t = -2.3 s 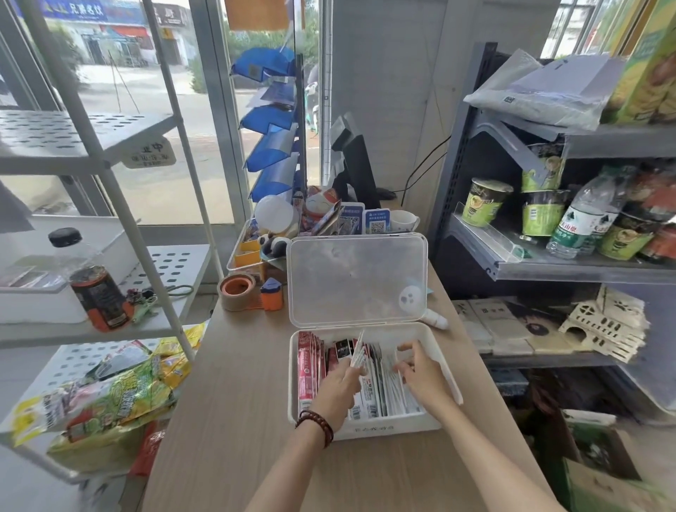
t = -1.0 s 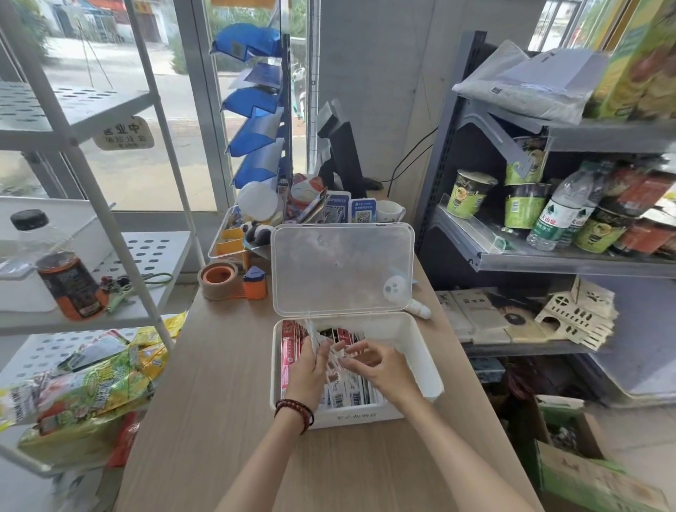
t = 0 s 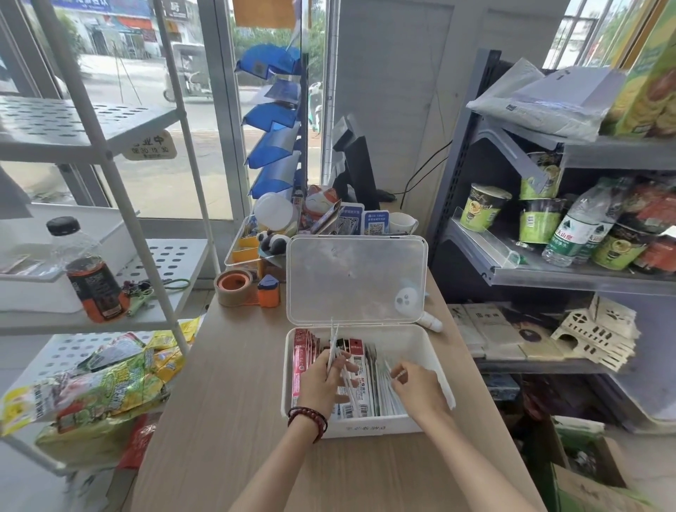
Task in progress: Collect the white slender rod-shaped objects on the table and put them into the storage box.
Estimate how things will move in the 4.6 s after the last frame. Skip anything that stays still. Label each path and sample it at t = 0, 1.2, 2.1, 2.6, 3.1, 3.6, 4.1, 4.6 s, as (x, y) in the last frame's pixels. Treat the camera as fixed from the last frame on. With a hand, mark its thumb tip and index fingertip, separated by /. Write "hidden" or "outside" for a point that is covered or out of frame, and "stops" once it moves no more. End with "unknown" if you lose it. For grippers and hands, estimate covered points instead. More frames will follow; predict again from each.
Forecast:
white slender rod: hidden hidden (348, 380) (348, 368) (397, 370) (396, 380) hidden hidden
white slender rod: hidden hidden hidden hidden hidden hidden (343, 372) (393, 371)
left hand: (344, 354)/(350, 360) (339, 359)/(350, 360) (337, 355)/(342, 362) (334, 350)/(343, 353) (343, 349)/(344, 367) (336, 353)/(348, 364) (339, 350)/(342, 349) (347, 358)/(343, 365)
right hand: (396, 379)/(393, 376) (386, 373)/(390, 369) (350, 385)/(354, 368) (354, 387)/(357, 379) (400, 375)/(398, 370) (397, 386)/(396, 381) (342, 378)/(344, 370) (399, 377)/(399, 378)

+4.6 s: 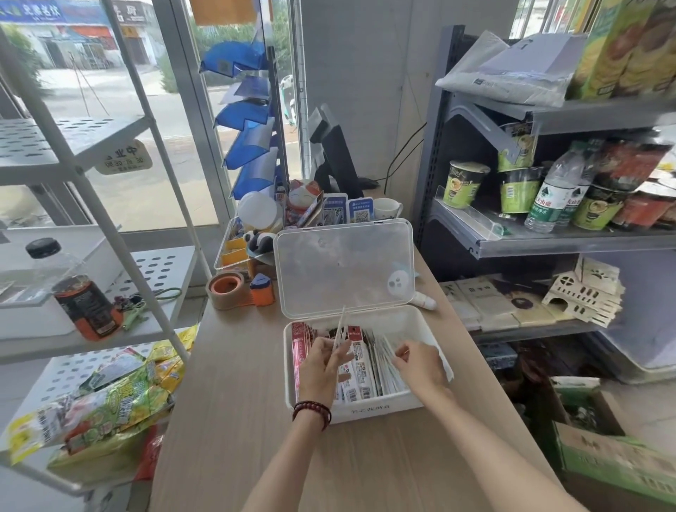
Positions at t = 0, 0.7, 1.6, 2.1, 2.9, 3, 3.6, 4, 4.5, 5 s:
bunch of white slender rods: (339, 331) (335, 333) (334, 329) (330, 331) (327, 337) (326, 337) (329, 337) (340, 334) stops
white slender rod: hidden (348, 358) (370, 352) (396, 362) hidden hidden hidden hidden hidden hidden
white slender rod: hidden hidden hidden hidden hidden hidden (351, 358) (388, 353) (391, 351) (399, 350)
left hand: (344, 345)/(341, 352) (342, 345)/(343, 358) (340, 340)/(348, 343) (339, 341)/(339, 349) (339, 342)/(343, 349) (338, 342)/(341, 349) (339, 342)/(344, 348) (342, 344)/(346, 338) stops
right hand: (397, 357)/(398, 359) (353, 358)/(361, 344) (369, 355)/(371, 347) (405, 371)/(403, 376) (371, 367)/(373, 368) (370, 366)/(371, 372) (350, 373)/(353, 354) (390, 355)/(388, 350) (398, 359)/(395, 354) (415, 363)/(399, 355)

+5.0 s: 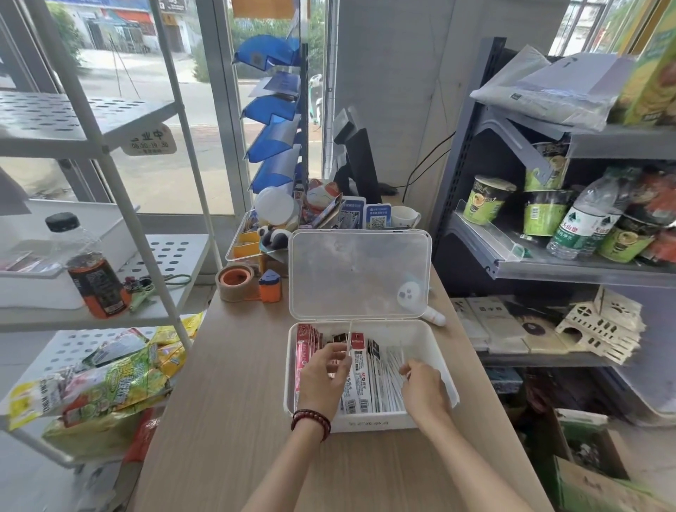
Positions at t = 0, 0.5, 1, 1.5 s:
bunch of white slender rods: (349, 343) (346, 352) (354, 358) (358, 360)
left hand: (350, 355)/(347, 346) (354, 359)/(347, 351) (359, 357)/(357, 354) (360, 359)/(358, 357)
right hand: (419, 379)/(403, 370) (415, 385)/(407, 383) (356, 372)/(359, 364) (354, 367)/(357, 365)

